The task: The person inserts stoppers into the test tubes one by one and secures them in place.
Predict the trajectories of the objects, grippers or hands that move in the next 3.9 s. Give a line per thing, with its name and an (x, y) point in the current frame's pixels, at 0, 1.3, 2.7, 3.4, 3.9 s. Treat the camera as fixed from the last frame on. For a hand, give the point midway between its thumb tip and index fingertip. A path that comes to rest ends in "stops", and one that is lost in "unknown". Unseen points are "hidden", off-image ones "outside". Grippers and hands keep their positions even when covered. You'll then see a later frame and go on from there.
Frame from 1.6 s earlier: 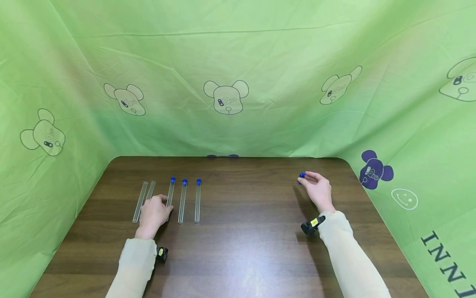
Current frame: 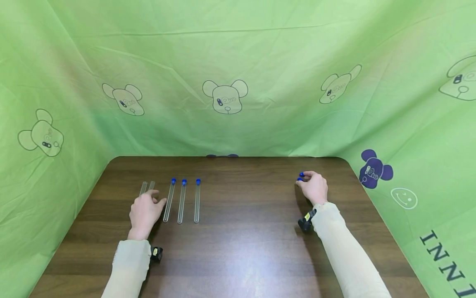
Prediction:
clear test tube: (150, 189) (152, 201) (156, 199) (160, 192) (164, 190)
left hand: (174, 195) (162, 202) (167, 202) (171, 198) (175, 195)

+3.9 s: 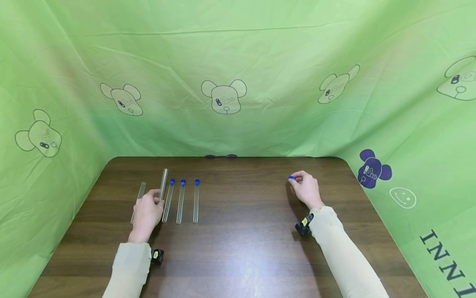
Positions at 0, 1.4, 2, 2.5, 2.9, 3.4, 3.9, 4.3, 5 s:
clear test tube: (162, 190) (178, 187) (188, 188) (194, 189) (197, 190) (204, 192) (211, 193) (217, 194) (224, 197)
blue stopper: (292, 177) (288, 172) (287, 171) (285, 171) (283, 171) (281, 171) (277, 171) (275, 172) (264, 174)
left hand: (174, 195) (191, 192) (201, 194) (207, 195) (211, 195) (217, 196) (223, 199) (229, 200) (236, 204)
right hand: (303, 178) (300, 172) (298, 170) (296, 170) (294, 170) (291, 170) (288, 171) (286, 171) (275, 172)

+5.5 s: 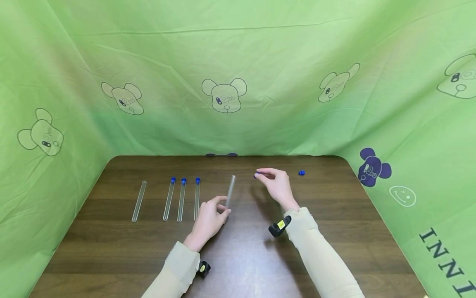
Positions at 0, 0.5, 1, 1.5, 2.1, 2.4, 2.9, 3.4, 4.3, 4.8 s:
blue stopper: (257, 173) (252, 175) (249, 176) (246, 176) (244, 177) stops
left hand: (241, 204) (246, 206) (248, 208) stops
right hand: (268, 172) (265, 171) (262, 171) (259, 172) (257, 172) (256, 173) (254, 173) (250, 178) stops

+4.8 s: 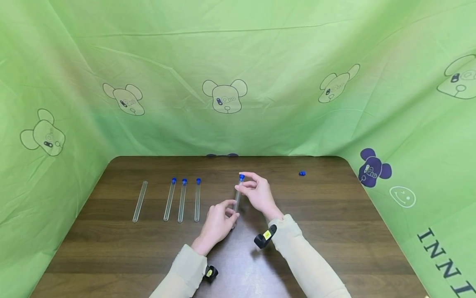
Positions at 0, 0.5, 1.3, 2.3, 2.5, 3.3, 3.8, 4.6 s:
clear test tube: (237, 199) (237, 198) (237, 198) (233, 196) (230, 196) (221, 194) (213, 193) (196, 190)
blue stopper: (242, 177) (242, 176) (242, 178) (238, 175) (236, 174) (225, 173) (217, 170) (198, 168)
left hand: (250, 208) (249, 207) (249, 208) (246, 205) (243, 204) (234, 202) (227, 200) (210, 197)
right hand: (250, 180) (250, 180) (251, 179) (255, 177) (256, 177) (265, 179) (271, 178) (289, 174)

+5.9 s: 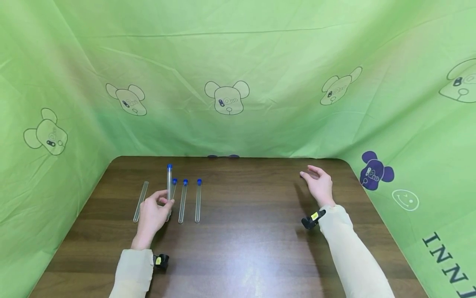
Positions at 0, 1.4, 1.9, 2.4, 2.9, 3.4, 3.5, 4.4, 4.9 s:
clear test tube: (169, 190) (159, 199) stops
blue stopper: (170, 166) (161, 178) (164, 181) stops
left hand: (183, 195) (171, 204) (171, 205) (171, 205) (172, 205) (171, 204) (170, 204) (172, 203) (170, 200)
right hand: (317, 169) (313, 174) (314, 174) (313, 174) (313, 176) stops

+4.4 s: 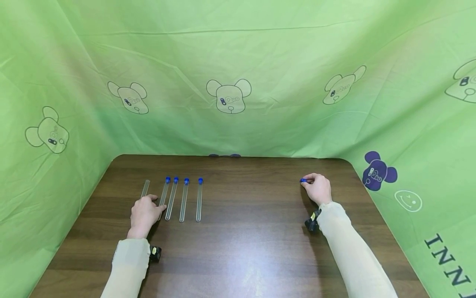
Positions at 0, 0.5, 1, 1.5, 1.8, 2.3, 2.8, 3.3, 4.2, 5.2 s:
clear test tube: (143, 197) (143, 197) (143, 197) (143, 197) (143, 197) (143, 200) (143, 200) (145, 195) (163, 187) (186, 187)
blue stopper: (303, 180) (304, 177) (301, 177) (300, 177) (299, 176) (297, 176) (297, 177) (296, 177) (293, 177) (290, 176)
left hand: (173, 202) (171, 199) (161, 193) (157, 197) (156, 200) (154, 202) (155, 202) (156, 198) (176, 189) (200, 190)
right hand: (316, 180) (316, 178) (314, 178) (313, 176) (311, 176) (310, 177) (309, 177) (308, 177) (306, 176) (302, 176)

